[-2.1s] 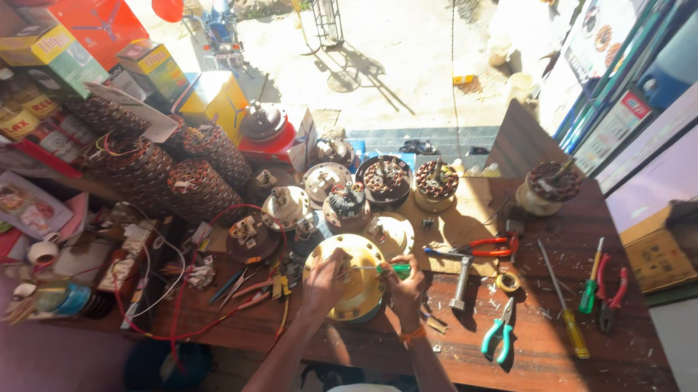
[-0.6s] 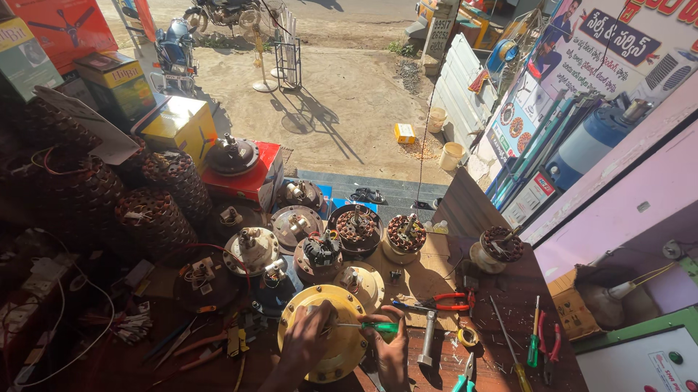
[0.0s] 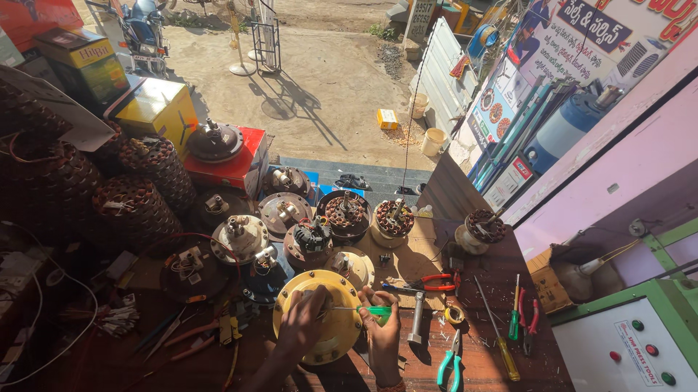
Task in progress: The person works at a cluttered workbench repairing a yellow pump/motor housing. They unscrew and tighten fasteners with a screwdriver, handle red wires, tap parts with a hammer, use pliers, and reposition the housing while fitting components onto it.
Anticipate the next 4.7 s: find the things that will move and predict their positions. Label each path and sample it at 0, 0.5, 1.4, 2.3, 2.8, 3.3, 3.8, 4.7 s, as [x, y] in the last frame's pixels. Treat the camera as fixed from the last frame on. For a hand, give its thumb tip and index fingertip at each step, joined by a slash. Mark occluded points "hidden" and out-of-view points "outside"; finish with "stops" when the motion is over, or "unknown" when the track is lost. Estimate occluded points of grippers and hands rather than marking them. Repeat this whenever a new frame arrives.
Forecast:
short green-handled screwdriver: [375, 311] [374, 317] [379, 333] stops
red test lead wires: [77, 385] [77, 385] [77, 385] [77, 385] outside outside outside [273, 380]
left hand: [323, 320]/[321, 288] [323, 320]/[325, 288] [321, 342]/[321, 308] outside outside outside outside [217, 364]/[223, 356]
right hand: [362, 311]/[376, 296] [366, 315]/[384, 295] [403, 340]/[399, 335] outside outside outside outside unknown

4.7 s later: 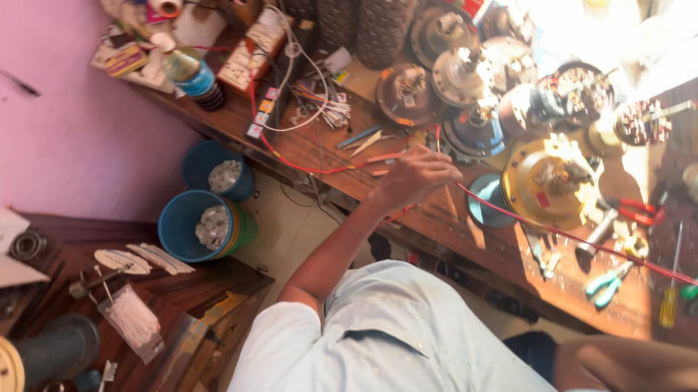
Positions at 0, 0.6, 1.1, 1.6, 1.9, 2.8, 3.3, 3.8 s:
red test lead wires: [523, 221] [477, 312] [509, 319] [500, 276] [501, 273] [495, 292] [485, 288] [494, 261]
left hand: [449, 184]/[461, 179] [420, 273]/[426, 270] [393, 274]/[398, 260] [490, 267]/[495, 272] [490, 267]/[495, 270] [507, 255]/[507, 253] [497, 246]/[496, 244] [414, 157]/[428, 159]

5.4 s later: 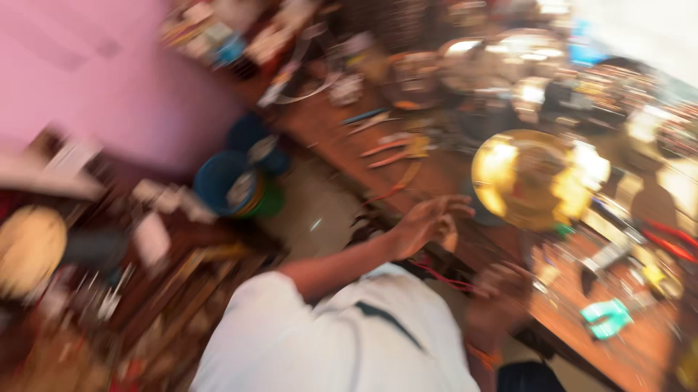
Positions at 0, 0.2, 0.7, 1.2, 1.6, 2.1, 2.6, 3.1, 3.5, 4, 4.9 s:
red test lead wires: [453, 282] [508, 315] [485, 332] [510, 348] [504, 283] [543, 267] [521, 278] [523, 281] [528, 281] [521, 278] [519, 271]
left hand: [436, 206]/[455, 209] [376, 127]/[385, 136] [326, 29]/[307, 18] [315, 34]/[312, 22] [417, 143]/[424, 133] [536, 267]/[542, 265] [487, 213]/[488, 213] [496, 215]/[497, 215] [497, 212]/[499, 214] [503, 209]/[505, 211] [500, 208]/[503, 209]
right hand: [515, 281]/[508, 274] [586, 322]/[577, 313] [565, 343]/[554, 337] [536, 357]/[542, 363] [556, 297]/[570, 300] [534, 276]/[542, 278] [579, 264]/[579, 262] [586, 272]/[582, 272] [589, 271]/[587, 272] [578, 258]/[583, 250] [559, 230]/[565, 222]

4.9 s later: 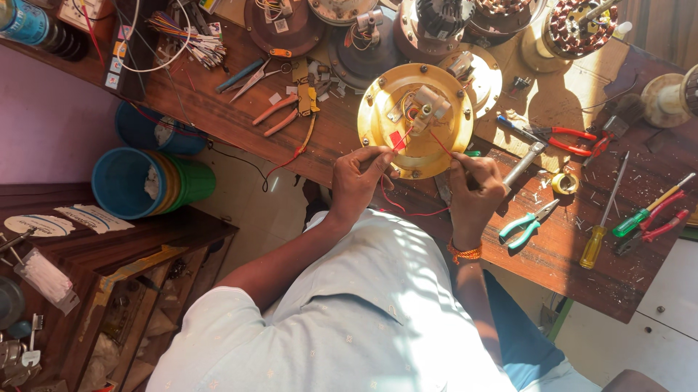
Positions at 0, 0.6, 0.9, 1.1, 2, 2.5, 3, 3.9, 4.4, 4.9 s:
red test lead wires: [420, 213] [418, 213] [417, 211] [416, 211] [414, 169] [464, 224] [513, 244] [505, 225] [505, 215] [504, 244]
pink-handled pliers: [278, 112] [278, 112] [278, 112] [278, 112] [278, 112] [278, 112] [278, 112] [284, 116] [311, 124] [333, 97]
yellow connector with cable: [308, 100] [308, 100] [308, 100] [308, 100] [308, 100] [308, 100] [308, 99] [204, 54] stops
left hand: [389, 155]/[395, 153] [388, 153]/[392, 152] [387, 152]/[391, 151] [389, 153]/[393, 151] [408, 177]/[423, 169] [371, 165]/[377, 155] [321, 125]/[307, 95] [276, 112]/[269, 100] [324, 125]/[341, 121] [335, 103]/[342, 81]
right hand: [452, 161]/[456, 152] [444, 161]/[449, 152] [446, 159]/[450, 150] [448, 158]/[450, 150] [421, 179]/[415, 176] [504, 200]/[493, 204] [537, 241]/[522, 240] [521, 220]/[512, 221] [520, 214]/[511, 215] [517, 242]/[512, 242]

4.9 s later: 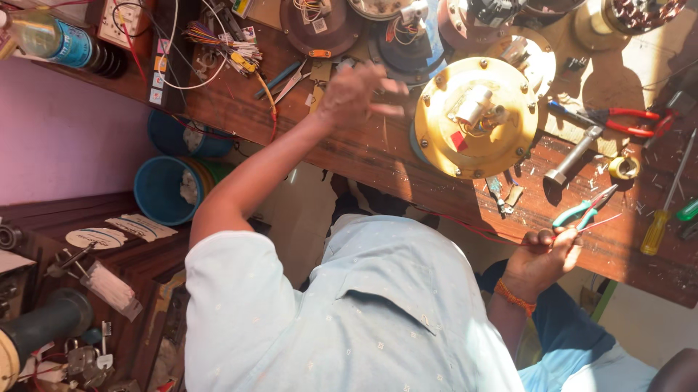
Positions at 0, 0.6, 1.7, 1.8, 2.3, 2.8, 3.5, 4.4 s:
yellow fan motor housing: [476, 118] [476, 118] [512, 134] [513, 134] [527, 140] [521, 139] [510, 138] [603, 230]
red test lead wires: [562, 235] [562, 224] [567, 247] [571, 244] [568, 254] [571, 258] [551, 228] [492, 196]
pink-handled pliers: [380, 96] [424, 114] [519, 67] [530, 65] [539, 77] [528, 75] [501, 81] [600, 176]
left hand: [376, 100]/[384, 76] [462, 88]/[450, 98] [468, 11]/outside [492, 23]/[522, 2] [522, 76]/[543, 53] [514, 71]/[503, 20] [476, 58]/outside [491, 120]/outside
right hand: [576, 233]/[570, 232] [585, 217]/[574, 218] [587, 245]/[584, 242] [589, 245]/[586, 241] [588, 257]/[581, 253] [591, 260]/[585, 258] [558, 219]/[560, 218] [495, 202]/[500, 202]

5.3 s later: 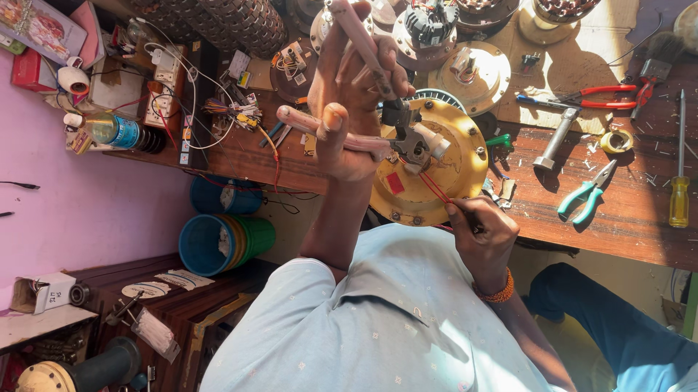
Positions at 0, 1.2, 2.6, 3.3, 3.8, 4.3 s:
yellow fan motor housing: [423, 161] [384, 162] [389, 152] stops
red test lead wires: [445, 199] [436, 174] [426, 167] stops
pink-handled pliers: [374, 111] [344, 121] [348, 108] [353, 107] [350, 102] [345, 104]
left hand: [336, 119]/[352, 16] [328, 118]/[309, 43] [325, 108]/[303, 34] [334, 106]/[313, 28] [332, 103]/[311, 23] [330, 106]/[309, 23]
right hand: [449, 206]/[455, 204] [441, 180]/[441, 168] [432, 175]/[430, 163] stops

